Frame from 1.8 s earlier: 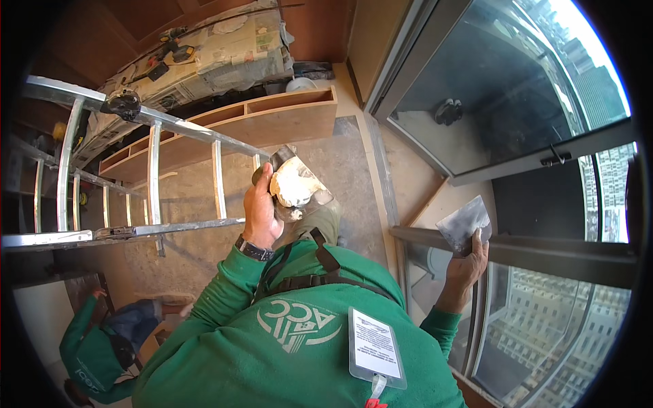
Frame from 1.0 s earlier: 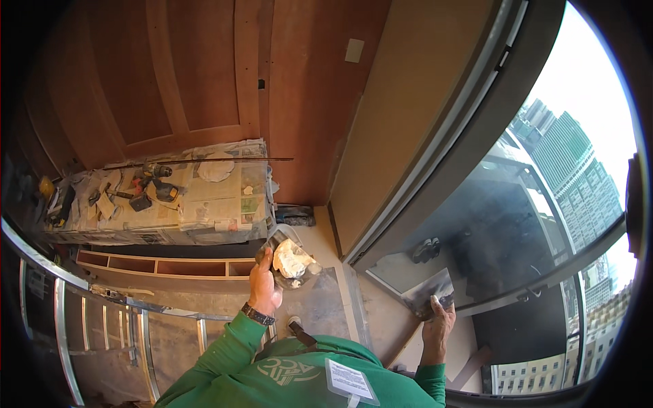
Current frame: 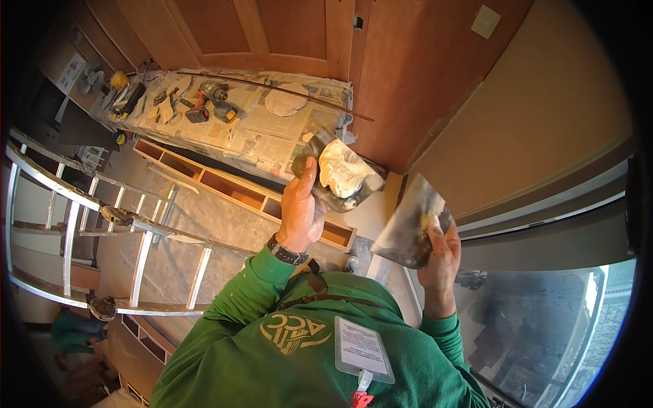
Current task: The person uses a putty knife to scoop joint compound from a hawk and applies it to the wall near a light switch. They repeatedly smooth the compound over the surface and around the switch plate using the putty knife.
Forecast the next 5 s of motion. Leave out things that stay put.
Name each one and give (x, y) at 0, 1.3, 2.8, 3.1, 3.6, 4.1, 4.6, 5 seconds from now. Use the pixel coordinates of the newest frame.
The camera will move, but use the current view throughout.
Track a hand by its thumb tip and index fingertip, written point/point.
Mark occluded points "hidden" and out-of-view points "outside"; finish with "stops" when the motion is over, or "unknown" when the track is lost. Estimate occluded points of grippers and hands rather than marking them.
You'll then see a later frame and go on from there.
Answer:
steel putty blade with dark rounded grip: (339, 171) (302, 127) (284, 110) (329, 119) (347, 117) (335, 118) (327, 120) (325, 107)
wide rectangular steel putty knife: (412, 224) (347, 131) (418, 116) (413, 114) (392, 80) (361, 108) (384, 119) (424, 145)
left hand: (308, 159)/(328, 157) (299, 141)/(307, 124) (311, 135)/(308, 115) (320, 126)/(319, 121) (317, 101)/(331, 100) (313, 100)/(327, 97) (301, 97)/(318, 94) (305, 89)/(321, 85)
right hand: (435, 223)/(436, 202) (365, 125)/(358, 114) (433, 113)/(426, 107) (434, 112)/(425, 104) (419, 82)/(408, 73) (380, 125)/(372, 107) (401, 142)/(388, 121) (435, 147)/(435, 139)

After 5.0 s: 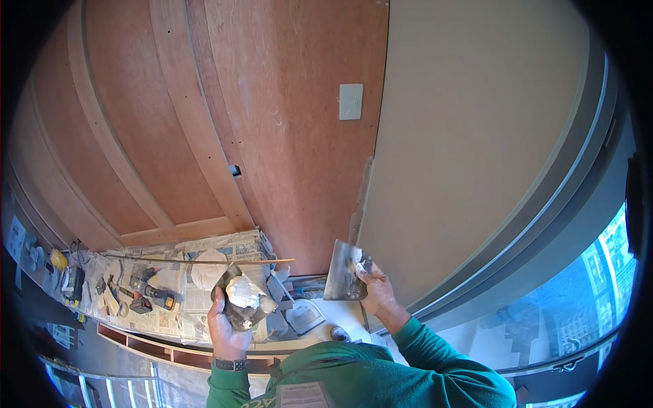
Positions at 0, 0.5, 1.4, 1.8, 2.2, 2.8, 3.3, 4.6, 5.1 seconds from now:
steel putty blade with dark rounded grip: (243, 298) (257, 300) (245, 303) (230, 305) (258, 287) (269, 264) (259, 278) (190, 330) (180, 343)
wide rectangular steel putty knife: (348, 271) (347, 274) (352, 283) (349, 296) (350, 295) (316, 248) (315, 260) (371, 164) (369, 160)
left hand: (217, 290)/(229, 277) (232, 289)/(248, 281) (225, 296)/(235, 286) (210, 299)/(218, 287) (235, 271)/(250, 265) (253, 247)/(263, 245) (240, 266)/(249, 262) (179, 329)/(180, 318) (166, 341)/(170, 333)
right hand: (359, 268)/(356, 259) (356, 278)/(356, 264) (352, 294)/(347, 284) (358, 308)/(350, 298) (375, 311)/(348, 301) (334, 260)/(315, 257) (331, 263)/(314, 263) (355, 177)/(371, 169) (351, 169)/(369, 160)

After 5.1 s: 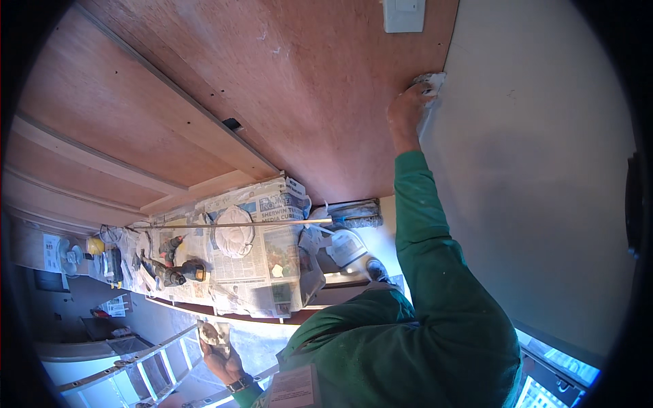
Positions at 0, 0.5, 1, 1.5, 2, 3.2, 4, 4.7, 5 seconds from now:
steel putty blade with dark rounded grip: (214, 337) (202, 321) (250, 297) (251, 322) (257, 305) (213, 329) (210, 296) (270, 302) (262, 316)
wide rectangular steel putty knife: (428, 85) (408, 89) (349, 236) (298, 331) (336, 310) (434, 52) (430, 72) (300, 293) (297, 313)
left hand: (200, 339)/(202, 328) (188, 326)/(189, 310) (220, 296)/(230, 279) (234, 319)/(243, 302) (226, 302)/(236, 284) (196, 333)/(199, 319) (189, 297)/(192, 279) (244, 297)/(257, 283) (241, 310)/(252, 298)
right hand: (403, 95)/(430, 84) (402, 108)/(411, 96) (372, 250)/(359, 236) (340, 338)/(296, 345) (365, 313)/(341, 305) (411, 71)/(442, 58) (423, 94)/(429, 85) (328, 319)/(304, 301) (328, 317)/(295, 312)

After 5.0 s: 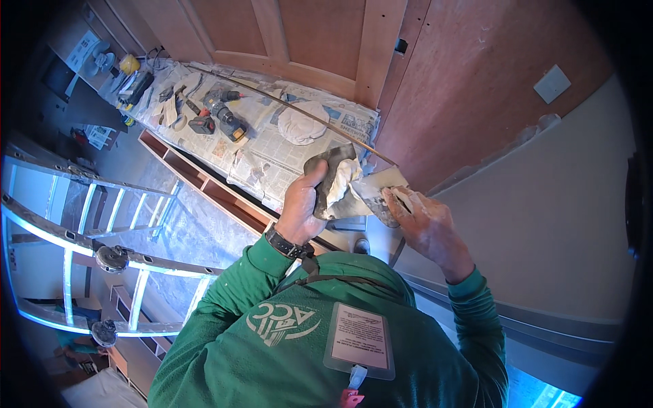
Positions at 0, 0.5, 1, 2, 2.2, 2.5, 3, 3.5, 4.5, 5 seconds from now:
steel putty blade with dark rounded grip: (338, 183) (313, 171) (327, 176) (278, 172) (274, 171) (251, 180) (247, 173) (309, 166) (377, 173) (374, 150)
wide rectangular steel putty knife: (385, 195) (395, 171) (385, 179) (557, 124) (560, 118) (553, 106) (558, 106) (519, 142) (456, 197) (435, 175)
left hand: (324, 162)/(342, 160) (294, 149)/(311, 146) (315, 148)/(329, 144) (264, 160)/(272, 152) (258, 159)/(267, 150) (232, 170)/(244, 160) (229, 161)/(244, 150) (293, 151)/(304, 140) (366, 144)/(379, 142) (369, 129)/(378, 128)
right hand: (406, 216)/(391, 190) (420, 198)/(394, 183) (408, 203)/(383, 199) (541, 130)/(555, 132) (539, 118)/(559, 124) (535, 101)/(556, 112) (539, 107)/(552, 105) (520, 163)/(514, 157) (470, 228)/(456, 210) (449, 203)/(433, 188)

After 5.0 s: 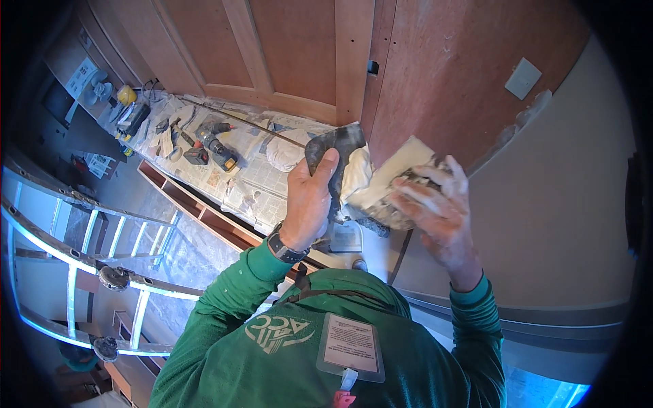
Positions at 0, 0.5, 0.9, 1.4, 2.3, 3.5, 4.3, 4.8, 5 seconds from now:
steel putty blade with dark rounded grip: (340, 168) (291, 170) (268, 190) (242, 202) (276, 173) (302, 191) (260, 207) stops
wide rectangular steel putty knife: (398, 185) (485, 135) (543, 104) (540, 83) (536, 126) (528, 138) (544, 96) (537, 108) (531, 116)
left hand: (332, 150)/(343, 147) (270, 154)/(283, 149) (253, 179)/(263, 171) (225, 193)/(234, 184) (258, 161)/(270, 149) (284, 173)/(299, 166) (245, 197)/(257, 189) (243, 196)/(255, 190) (240, 196)/(251, 189)
right hand: (417, 209)/(396, 197) (494, 153)/(491, 143) (529, 117)/(539, 114) (523, 86)/(542, 88) (535, 142)/(537, 134) (528, 157)/(529, 157) (542, 111)/(547, 116) (532, 118)/(537, 125) (526, 124)/(532, 131)

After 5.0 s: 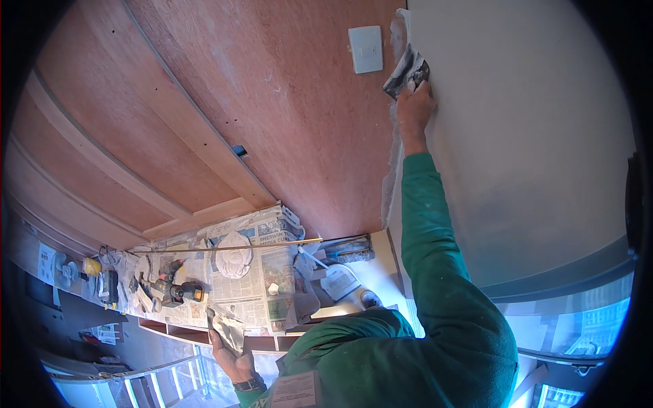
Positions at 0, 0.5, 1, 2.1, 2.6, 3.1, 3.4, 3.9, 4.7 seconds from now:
steel putty blade with dark rounded grip: (227, 329) (223, 329) (222, 334) (285, 266) (264, 297) (238, 321) (231, 323) (229, 323) (226, 337)
wide rectangular steel putty knife: (406, 73) (401, 102) (398, 124) (338, 283) (363, 209) (388, 76) (369, 34) (375, 14) outside
left hand: (210, 331)/(215, 319) (206, 330)/(211, 318) (206, 332)/(210, 323) (260, 258)/(274, 244) (240, 288)/(255, 275) (220, 321)/(228, 310) (214, 321)/(221, 312) (218, 324)/(222, 313) (210, 337)/(217, 324)
right hand: (407, 85)/(418, 87) (402, 114)/(408, 114) (398, 137)/(404, 138) (338, 272)/(323, 277) (378, 216)/(374, 214) (404, 75)/(400, 68) (388, 28)/(385, 28) (400, 13)/(399, 19) outside

